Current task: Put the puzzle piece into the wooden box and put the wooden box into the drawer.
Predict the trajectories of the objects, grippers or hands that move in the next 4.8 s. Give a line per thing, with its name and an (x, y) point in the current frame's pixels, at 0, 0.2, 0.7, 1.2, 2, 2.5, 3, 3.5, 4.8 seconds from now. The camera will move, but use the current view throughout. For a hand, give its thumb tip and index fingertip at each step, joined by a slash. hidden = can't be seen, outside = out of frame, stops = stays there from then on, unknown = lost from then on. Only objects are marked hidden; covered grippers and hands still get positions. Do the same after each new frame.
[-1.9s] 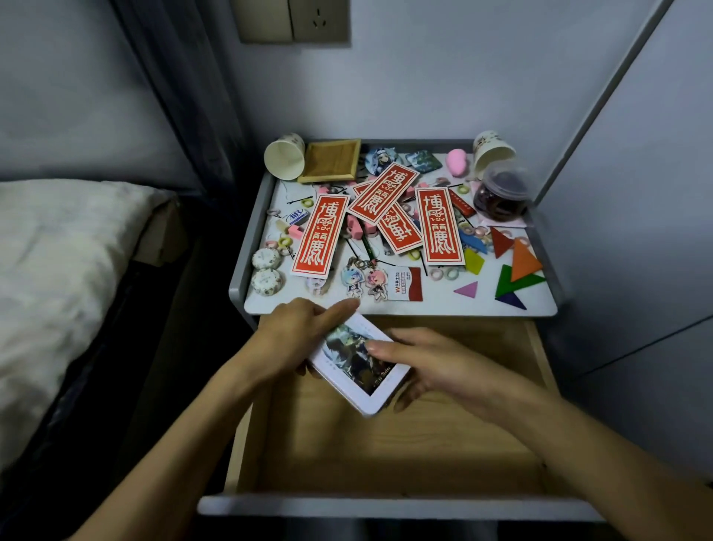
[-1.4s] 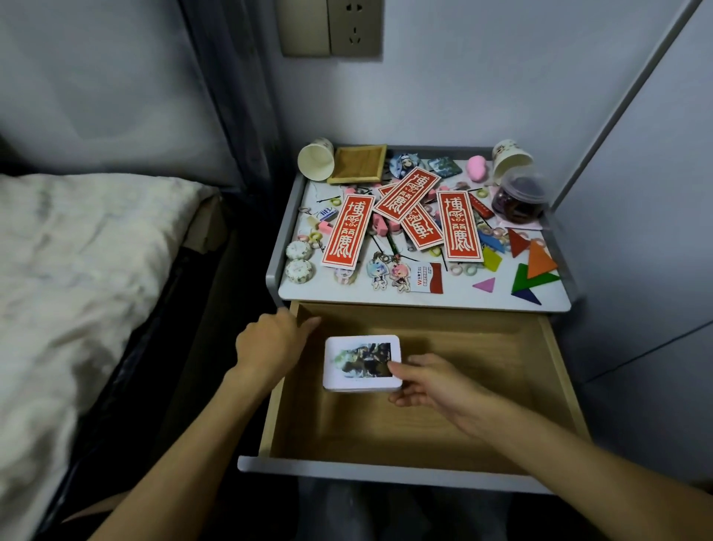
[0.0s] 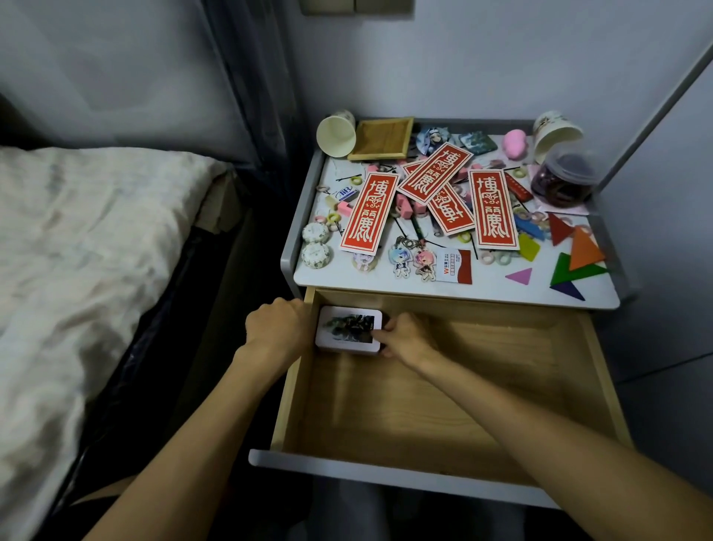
square wooden puzzle tray: (381, 138) (381, 138) (382, 136) (386, 133) (452, 249) (468, 255) (470, 257) (471, 272) (480, 263)
large green triangle piece: (570, 272) (570, 272) (570, 272) (570, 272) (570, 272) (570, 272) (562, 272) (559, 269) (481, 277)
large orange triangle piece: (584, 251) (584, 251) hidden hidden (582, 245) (571, 237) (580, 273) (574, 265) (506, 264)
left hand: (299, 313)/(293, 313) (313, 278)/(303, 288) (332, 204)/(339, 226) (346, 204)/(351, 221) (434, 259)/(436, 252) (449, 258)/(446, 254) (453, 264)/(449, 259) (448, 264)/(452, 256) (463, 269)/(468, 255)
right hand: (374, 333)/(381, 342) (390, 323)/(387, 323) (402, 143)/(406, 125) (411, 128)/(425, 98) (577, 235)/(591, 237) (571, 238)/(585, 235) (562, 265)/(560, 239) (560, 275)/(560, 250) (482, 244)/(478, 246)

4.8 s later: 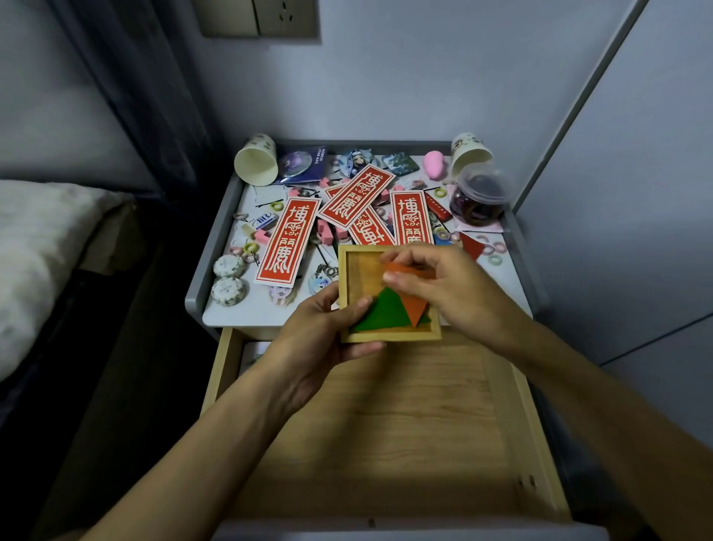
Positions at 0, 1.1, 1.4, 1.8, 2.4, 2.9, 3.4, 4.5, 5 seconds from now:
square wooden puzzle tray: (388, 293) (379, 302) (379, 313) (363, 287) (363, 291) (364, 288) (362, 289) (358, 292) (347, 289)
large green triangle piece: (383, 312) (370, 327) (363, 326) (337, 294) (339, 295) (340, 295) (338, 295) (331, 296) (320, 294)
large orange triangle piece: (412, 293) (442, 272) (438, 287) (430, 268) (394, 295) (376, 307) (376, 309) (368, 315) (364, 310)
left hand: (371, 302)/(378, 285) (351, 309)/(359, 270) (346, 299)/(348, 269) (353, 301)/(353, 282) (357, 303)/(359, 286) (358, 301)/(358, 284) (356, 303)/(357, 286) (359, 301)/(348, 283) (353, 300)/(342, 284)
right hand: (385, 275)/(382, 277) (411, 274)/(417, 260) (407, 287)/(411, 269) (408, 269)/(418, 266) (387, 292)/(384, 275) (381, 288)/(390, 249) (382, 289)/(393, 262) (378, 293)/(391, 266) (407, 279)/(409, 271)

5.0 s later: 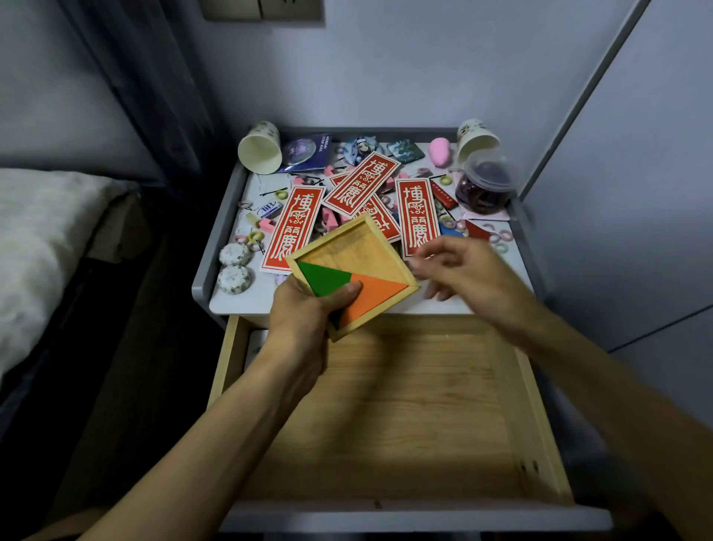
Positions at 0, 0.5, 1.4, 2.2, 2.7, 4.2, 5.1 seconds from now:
square wooden puzzle tray: (353, 277) (355, 279) (355, 280) (376, 294) (369, 294) (363, 300) (352, 292)
large green triangle piece: (326, 281) (328, 281) (327, 282) (347, 288) (335, 288) (330, 287) (316, 280)
large orange triangle piece: (370, 297) (371, 297) (370, 298) (387, 317) (378, 317) (369, 328) (357, 318)
small dark purple triangle piece: (488, 293) (484, 290) hidden (423, 264) (426, 246) (399, 317) (389, 304)
yellow square piece: (454, 254) (454, 254) (462, 252) (398, 277) (383, 283) (382, 299) (370, 286)
left hand: (359, 287)/(348, 272) (362, 287)/(354, 272) (359, 287)/(350, 272) (380, 302)/(370, 274) (370, 295)/(360, 278) (373, 294)/(352, 276) (353, 276)/(337, 269)
right hand: (413, 266)/(416, 259) (482, 293)/(486, 284) (463, 254)/(472, 240) (403, 277)/(399, 262) (412, 255)/(403, 234) (385, 289)/(372, 276) (436, 288)/(441, 276)

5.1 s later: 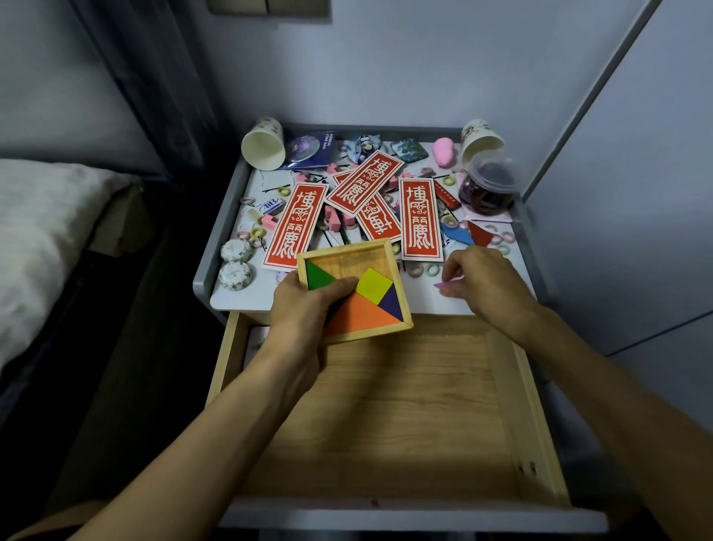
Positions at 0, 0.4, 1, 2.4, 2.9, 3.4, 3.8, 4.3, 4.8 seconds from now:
square wooden puzzle tray: (354, 291) (356, 289) (359, 287) (381, 307) (382, 308) (380, 309) (378, 308) (374, 305) (365, 302)
large green triangle piece: (319, 278) (319, 275) (323, 273) (353, 311) (357, 312) (354, 313) (353, 312) (349, 311) (330, 289)
large orange triangle piece: (359, 317) (360, 314) (362, 313) (382, 335) (383, 335) (380, 336) (379, 335) (376, 332) (370, 327)
small dark purple triangle piece: (391, 303) (393, 301) (396, 299) (419, 326) (419, 326) (417, 330) (416, 325) (410, 319) (404, 314)
yellow square piece: (373, 286) (375, 283) (378, 283) (402, 304) (403, 306) (397, 311) (399, 305) (393, 301) (385, 296)
small pink triangle piece: (443, 286) (452, 267) hidden (423, 254) (386, 279) (371, 295) (375, 295) (369, 291) (371, 285)
blue parallelogram piece: (457, 234) (457, 234) (448, 231) (374, 275) (361, 274) (357, 275) (363, 278) (357, 275) (347, 273)
left hand: (356, 275)/(339, 267) (356, 274)/(339, 265) (359, 274)/(345, 265) (376, 282)/(372, 277) (363, 278)/(369, 274) (357, 277)/(367, 276) (361, 275)/(366, 276) (355, 274)/(358, 271) (371, 284)/(357, 274)
right hand: (437, 288)/(443, 276) (449, 263)/(452, 257) (452, 235)/(460, 239) (407, 255)/(399, 244) (393, 271)/(382, 260) (374, 285)/(373, 276) (384, 271)/(392, 252) (388, 270)/(394, 251) (467, 225)/(477, 218)

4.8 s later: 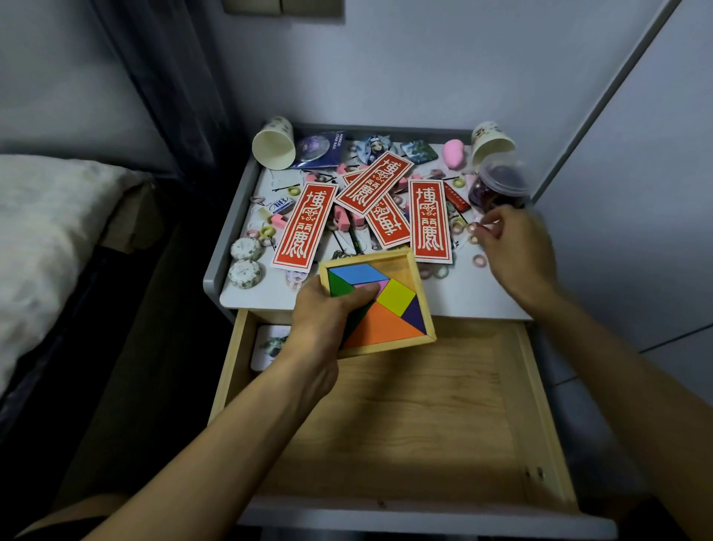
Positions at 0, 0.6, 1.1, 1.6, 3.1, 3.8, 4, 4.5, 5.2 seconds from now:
square wooden puzzle tray: (375, 302) (373, 301) (378, 305) (381, 308) (369, 300) (376, 278) (367, 286) (322, 404) (283, 420)
large green triangle piece: (341, 289) (339, 287) (345, 288) (348, 290) (336, 285) (347, 273) (338, 279) (296, 401) (263, 413)
large orange triangle piece: (380, 328) (377, 330) (382, 334) (383, 337) (373, 327) (382, 301) (373, 309) (322, 432) (276, 442)
small dark purple triangle piece: (414, 316) (411, 317) (416, 321) (419, 327) (408, 318) (412, 292) (402, 302) (357, 426) (306, 438)
yellow square piece: (396, 297) (397, 299) (403, 301) (405, 306) (388, 297) (395, 273) (387, 283) (345, 401) (299, 418)
small pink triangle piece: (382, 286) (371, 287) (376, 289) (380, 292) (367, 283) (374, 263) (365, 272) (325, 388) (287, 406)
blue parallelogram piece: (359, 273) (357, 272) (363, 275) (366, 277) (354, 270) (362, 248) (355, 256) (313, 372) (284, 392)
red triangle piece: (486, 226) (489, 229) (410, 268) (405, 270) (391, 267) (400, 249) (391, 258) (350, 374) (310, 395)
left hand: (382, 284)/(367, 274) (389, 294)/(363, 272) (396, 300)/(371, 274) (398, 301)/(373, 275) (382, 287)/(366, 269) (368, 303)/(358, 271) (359, 311)/(348, 279) (252, 324)/(225, 331) (231, 350)/(235, 349)
right hand: (478, 228)/(488, 220) (485, 231)/(493, 217) (407, 265)/(402, 252) (399, 265)/(395, 251) (393, 289)/(386, 270) (415, 272)/(406, 277) (404, 287)/(400, 295) (355, 407)/(354, 414) (313, 409)/(313, 418)

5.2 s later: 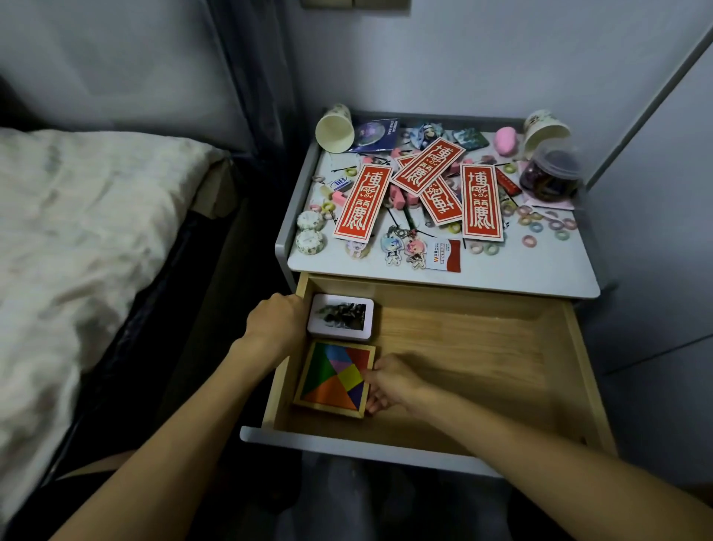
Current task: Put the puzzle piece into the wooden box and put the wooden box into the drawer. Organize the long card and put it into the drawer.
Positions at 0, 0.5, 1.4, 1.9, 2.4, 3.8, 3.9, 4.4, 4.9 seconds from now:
long red card with white characters: (362, 202) (362, 202) (362, 202) (362, 202) (370, 195) (401, 218) (402, 217) (333, 200) (399, 228)
long red card with white characters: (428, 165) (428, 165) (428, 165) (428, 165) (426, 169) (434, 208) (435, 206) (360, 209) (430, 223)
long red card with white characters: (439, 199) (439, 199) (439, 199) (439, 199) (439, 199) (438, 322) (438, 322) (433, 220) (443, 228)
left hand: (292, 312)/(294, 312) (295, 310)/(294, 310) (292, 313)/(292, 313) (302, 283)/(299, 283) (380, 222)/(353, 195) (411, 229)/(409, 223) (411, 227)/(411, 222) (352, 204)/(353, 199) (406, 229)/(404, 228)
right hand: (363, 370)/(362, 379) (358, 359)/(363, 370) (348, 406)/(342, 363) (370, 323)/(378, 324) (426, 175)/(444, 162) (419, 265)/(411, 237) (424, 270)/(413, 237) (475, 225)/(466, 222) (483, 195)/(470, 195)

